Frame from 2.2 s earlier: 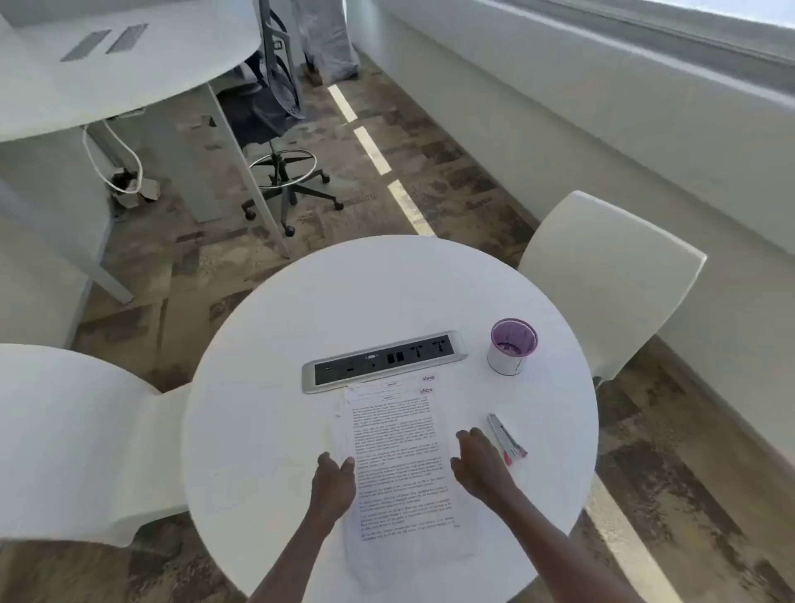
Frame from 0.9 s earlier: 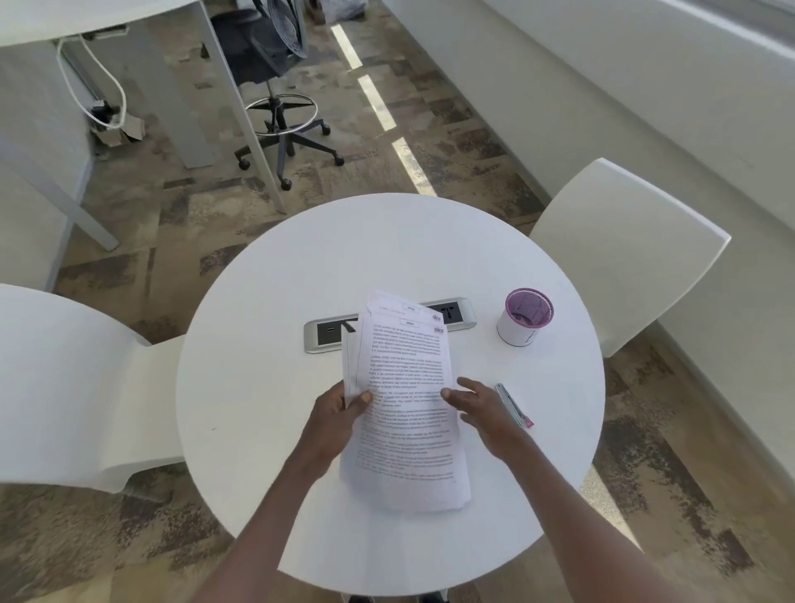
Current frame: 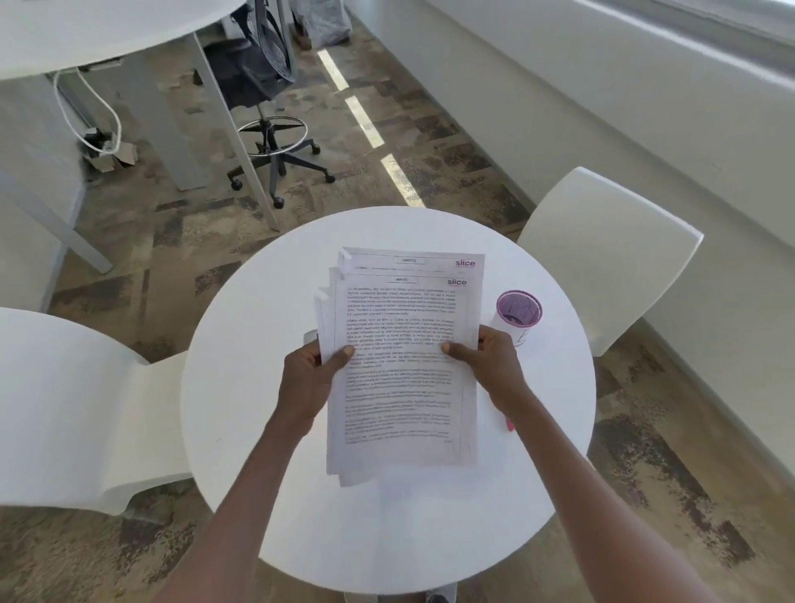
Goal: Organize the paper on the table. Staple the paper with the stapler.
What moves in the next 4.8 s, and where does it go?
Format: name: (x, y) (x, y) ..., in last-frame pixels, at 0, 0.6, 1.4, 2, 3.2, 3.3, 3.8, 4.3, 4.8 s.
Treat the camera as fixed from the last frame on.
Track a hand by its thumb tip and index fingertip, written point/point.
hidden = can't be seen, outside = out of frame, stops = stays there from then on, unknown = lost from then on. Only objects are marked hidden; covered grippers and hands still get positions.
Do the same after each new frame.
stack of printed papers: (401, 363) (404, 353) (421, 319) (404, 319) (405, 334) (408, 334) (405, 341) (391, 348) (385, 350)
silver and red stapler: (509, 423) (509, 423) (509, 423) hidden hidden hidden hidden (507, 397) (501, 397)
left hand: (352, 349)/(352, 342) (359, 366)/(353, 389) (360, 301)/(367, 301) (384, 301)/(390, 294) (388, 338)/(390, 336) (401, 339)/(400, 337) (400, 345)/(385, 341) (382, 356)/(371, 355) (379, 357)/(366, 359)
right hand: (444, 349)/(444, 334) (444, 357)/(452, 365) (468, 301)/(475, 293) (402, 294)/(417, 303) (412, 328)/(425, 317) (417, 329)/(428, 320) (447, 331)/(448, 338) (501, 399)/(512, 392) (507, 412)/(506, 409)

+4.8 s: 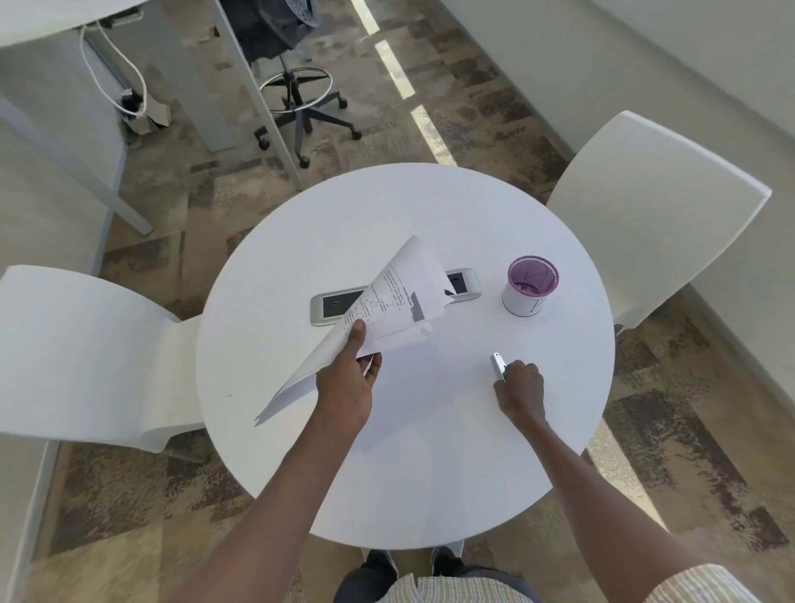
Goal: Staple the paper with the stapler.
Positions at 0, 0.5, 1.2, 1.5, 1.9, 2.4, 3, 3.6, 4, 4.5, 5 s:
stack of printed papers: (373, 317) (366, 312) (352, 285) (349, 284) (355, 279) (363, 270) (344, 270) (340, 273) (343, 271) (346, 284) (320, 318)
silver and red stapler: (501, 369) (432, 337) (384, 329) (377, 324) (370, 316) (371, 308) (376, 302) (370, 302) (375, 303) (373, 302) (362, 312)
left hand: (367, 325)/(356, 326) (360, 318)/(346, 313) (359, 296)/(349, 290) (361, 293)/(353, 287) (356, 290)/(358, 289) (353, 287)/(366, 285) (349, 271)/(335, 265) (345, 272)/(324, 271) (352, 273)/(329, 271) (368, 283)/(345, 276) (362, 293)/(364, 289)
right hand: (510, 385)/(510, 381) (438, 345)/(429, 331) (405, 319)/(382, 291) (397, 314)/(379, 287) (395, 300)/(378, 309) (399, 287)/(382, 299) (404, 290)/(387, 273) (393, 299)/(384, 267) (398, 300)/(383, 266) (410, 313)/(389, 277) (402, 333)/(380, 288)

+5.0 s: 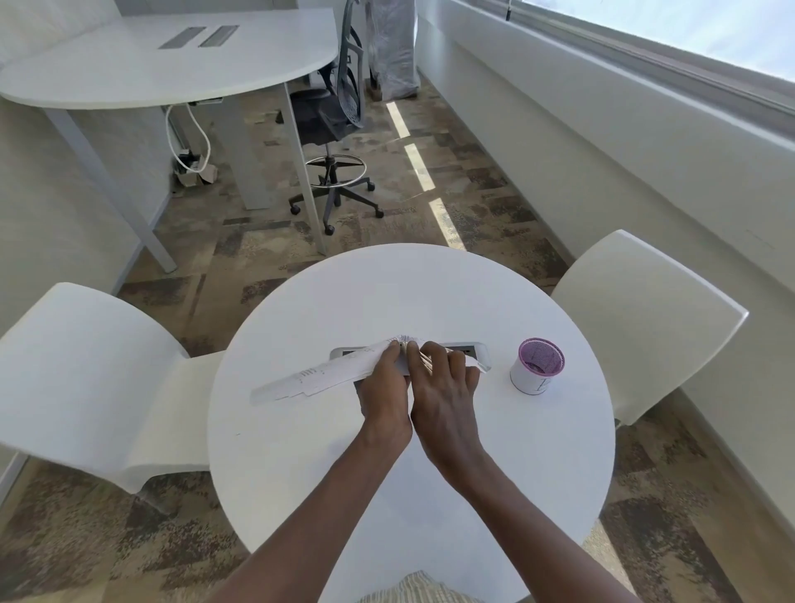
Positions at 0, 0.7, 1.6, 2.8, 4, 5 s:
stack of printed papers: (360, 363) (375, 342) (374, 335) (436, 337) (418, 371) (428, 378)
silver and red stapler: (420, 357) (439, 346) (468, 354) (485, 342) (450, 333) (462, 319)
left hand: (401, 346)/(402, 344) (393, 340)/(390, 330) (393, 325)/(384, 311) (423, 345)/(430, 364) (402, 313)/(412, 319) (433, 290)/(438, 313)
right hand: (433, 385)/(419, 344) (437, 355)/(439, 330) (425, 341)/(447, 368) (446, 314)/(460, 317) (436, 337)/(438, 321) (444, 323)/(450, 308)

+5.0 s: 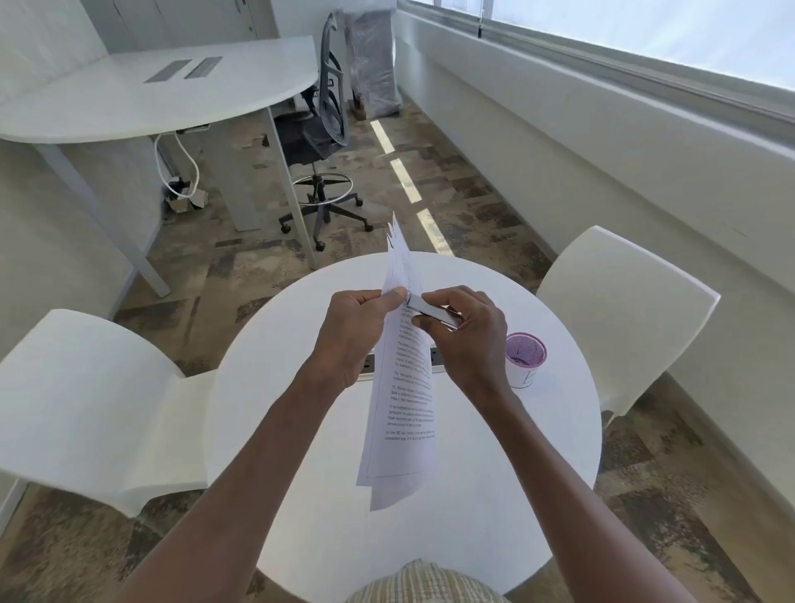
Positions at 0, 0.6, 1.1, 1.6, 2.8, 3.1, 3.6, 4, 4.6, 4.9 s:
stack of printed papers: (404, 367) (407, 367) (400, 371) (393, 367) (397, 454) (409, 471) (412, 469) stops
silver and red stapler: (434, 311) (439, 309) (437, 313) (421, 326) (414, 430) (441, 432) (440, 421) (440, 422) (435, 420) (431, 419)
left hand: (403, 284)/(411, 306) (398, 283)/(412, 297) (399, 292)/(408, 305) (391, 292)/(394, 311) (390, 405)/(384, 405) (414, 418)/(411, 422) (425, 415)/(425, 421) (428, 417)/(428, 419) (429, 428)/(428, 435) (428, 429)/(428, 435)
right hand: (417, 316)/(421, 301) (413, 312)/(426, 301) (413, 317)/(423, 305) (409, 332)/(415, 317) (406, 423)/(405, 432) (436, 432)/(435, 441) (441, 422)/(439, 432) (440, 418)/(444, 439) (436, 427)/(443, 431) (437, 430)/(435, 437)

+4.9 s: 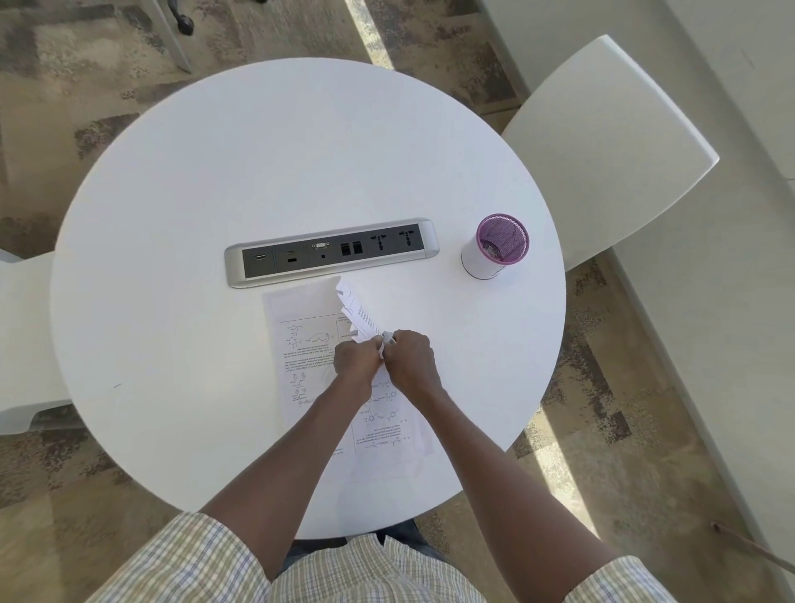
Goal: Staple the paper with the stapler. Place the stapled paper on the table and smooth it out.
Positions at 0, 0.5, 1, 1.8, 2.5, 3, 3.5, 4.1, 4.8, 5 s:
stack of printed papers: (370, 395) (368, 401) (365, 395) (333, 383) (278, 375) (247, 381) (269, 387) (306, 374) stops
silver and red stapler: (389, 341) (397, 347) (426, 343) (453, 334) (459, 342) stops
left hand: (383, 343)/(382, 347) (377, 346)/(378, 348) (364, 343)/(363, 343) (303, 335)/(309, 358) (219, 350)/(243, 358) (91, 360)/(122, 360) (189, 395)/(186, 411) (247, 375)/(239, 397) (299, 359)/(271, 332) (333, 352)/(318, 321)
right hand: (396, 346)/(395, 360) (395, 343)/(391, 347) (431, 335)/(420, 336) (450, 352)/(465, 333) (334, 335)/(335, 340) (305, 360)/(303, 336) (330, 387)/(332, 378) (365, 372)/(360, 366) (397, 360)/(395, 349) (408, 350)/(403, 344)

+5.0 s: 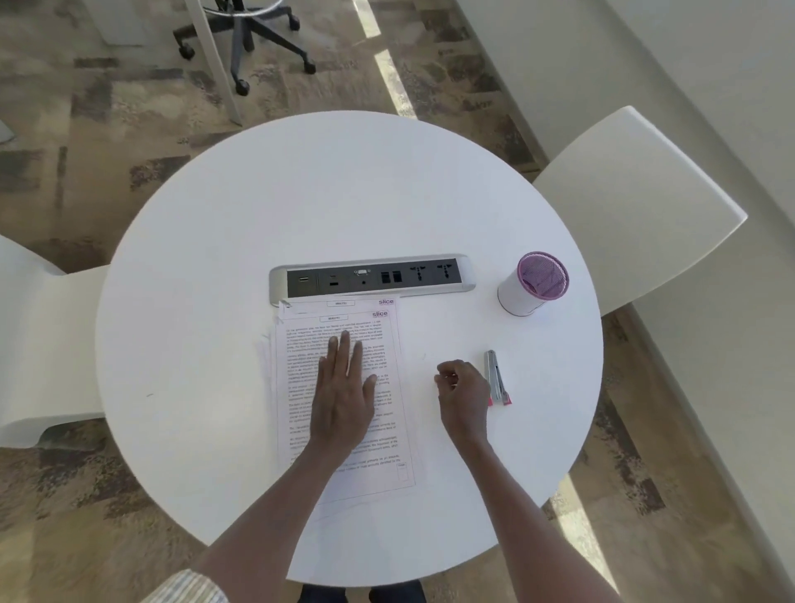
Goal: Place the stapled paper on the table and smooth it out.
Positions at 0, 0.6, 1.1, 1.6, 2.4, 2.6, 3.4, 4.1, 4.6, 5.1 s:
right hand: (445, 381)/(439, 374) (434, 362)/(428, 362) (441, 360)/(427, 358) (436, 358)/(429, 362) (436, 357)/(422, 345) (430, 353)/(423, 351) (432, 359)/(424, 349) (436, 350)/(430, 345) (439, 357)/(430, 352) (442, 353)/(431, 352)

